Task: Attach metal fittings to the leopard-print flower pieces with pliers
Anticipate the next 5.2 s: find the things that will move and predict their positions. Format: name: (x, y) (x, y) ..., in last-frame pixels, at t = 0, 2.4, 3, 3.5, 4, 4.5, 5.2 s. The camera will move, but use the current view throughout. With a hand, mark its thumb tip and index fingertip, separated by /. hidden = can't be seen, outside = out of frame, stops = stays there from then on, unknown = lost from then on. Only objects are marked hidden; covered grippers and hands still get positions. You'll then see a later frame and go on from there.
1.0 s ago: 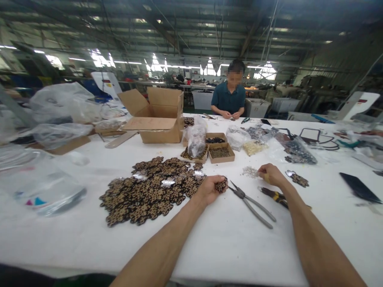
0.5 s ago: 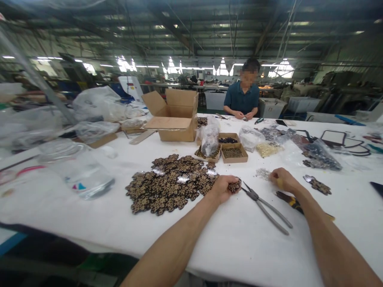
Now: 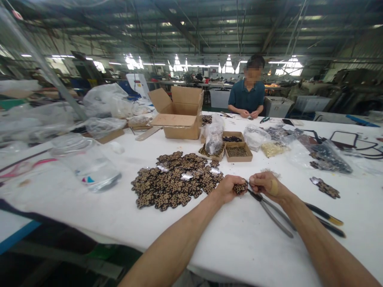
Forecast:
yellow and black pliers: (317, 215) (307, 197) (258, 177) (252, 176) stops
leopard-print flower piece: (240, 187) (231, 181) (230, 171) (232, 174) stops
left hand: (245, 183)/(244, 183) (233, 183)/(231, 183) (235, 170)/(236, 172) (236, 171)/(237, 172) (236, 171)/(237, 172) (235, 172)/(236, 173) (238, 174)/(238, 175)
right hand: (250, 181)/(253, 185) (302, 189)/(292, 190) (254, 179)/(252, 165) (258, 181)/(252, 165) (259, 180)/(253, 165) (259, 176)/(255, 169) (260, 174)/(257, 170)

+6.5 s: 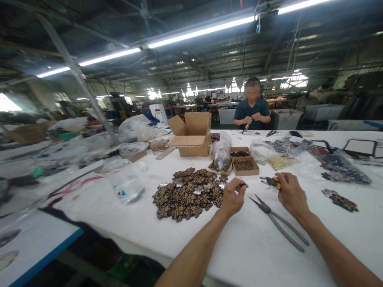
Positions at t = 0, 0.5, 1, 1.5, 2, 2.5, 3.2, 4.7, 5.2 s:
yellow and black pliers: (275, 183) (297, 194) (319, 204) stops
leopard-print flower piece: (241, 187) (217, 201) (194, 214) stops
leopard-print flower piece: (349, 206) (349, 206) (349, 206) (349, 206) (349, 206) (315, 180) (223, 172) (250, 191) (252, 190)
left hand: (247, 187)/(248, 187) (212, 187)/(214, 185) (248, 184)/(248, 184) (248, 177)/(248, 177) (250, 177)/(250, 175) (243, 175)/(242, 175) (227, 168)/(226, 168) (258, 185)/(256, 190) (259, 188)/(257, 189)

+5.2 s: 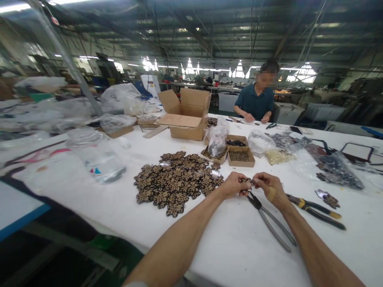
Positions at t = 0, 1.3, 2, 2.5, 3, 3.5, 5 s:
leopard-print flower piece: (245, 187) (246, 186) (245, 179) (249, 185) (248, 183) stops

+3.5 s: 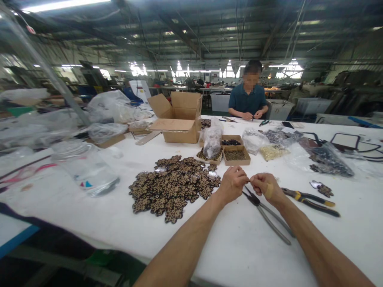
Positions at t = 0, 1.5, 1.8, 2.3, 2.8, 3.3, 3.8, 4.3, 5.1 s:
right hand: (250, 180)/(252, 184) (249, 176)/(251, 181) (251, 176)/(252, 180) (252, 174)/(252, 178) (251, 174)/(251, 180) (251, 178)/(252, 184) (252, 178)/(252, 184) (270, 171)/(269, 173) (274, 184)/(274, 184)

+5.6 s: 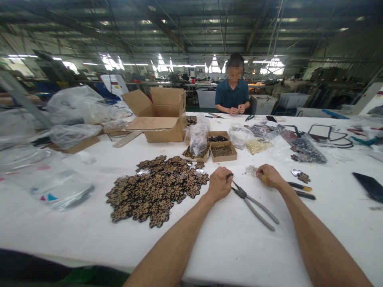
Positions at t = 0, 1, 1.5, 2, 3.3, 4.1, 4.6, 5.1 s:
yellow and black pliers: (300, 190) (300, 190) (300, 190) (300, 190) (300, 190) (300, 190) (278, 197) (264, 193)
leopard-print flower piece: (229, 177) (228, 179) (229, 180) (229, 179) (232, 180) (225, 180) (222, 181) (216, 177)
left hand: (230, 177)/(233, 177) (231, 180)/(233, 180) (232, 179)/(234, 181) (231, 178)/(232, 180) (234, 181)/(234, 181) (229, 178)/(230, 180) (226, 180)/(227, 180) (223, 178)/(224, 176)
right hand: (259, 175)/(259, 177) (236, 176)/(237, 179) (236, 178)/(238, 182) (233, 177)/(236, 182) (237, 179)/(240, 183) (249, 174)/(251, 176) (279, 198)/(278, 187) unknown

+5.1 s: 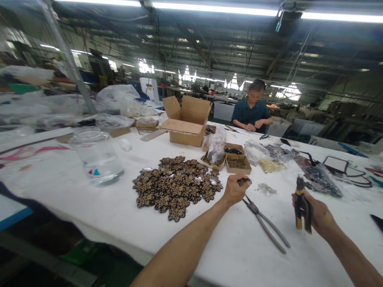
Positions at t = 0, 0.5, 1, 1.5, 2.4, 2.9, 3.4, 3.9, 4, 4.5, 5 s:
yellow and black pliers: (291, 202) (278, 189) (278, 186) (271, 185) (267, 184) (267, 184) (268, 184) stops
leopard-print flower piece: (244, 181) (242, 180) (239, 176) (246, 180) (248, 183) (249, 184) (251, 185) stops
left hand: (251, 183)/(251, 182) (249, 180)/(249, 179) (246, 178)/(245, 178) (254, 181)/(253, 180) (255, 184)/(256, 183) (256, 185)/(257, 186) (256, 187)/(258, 187) stops

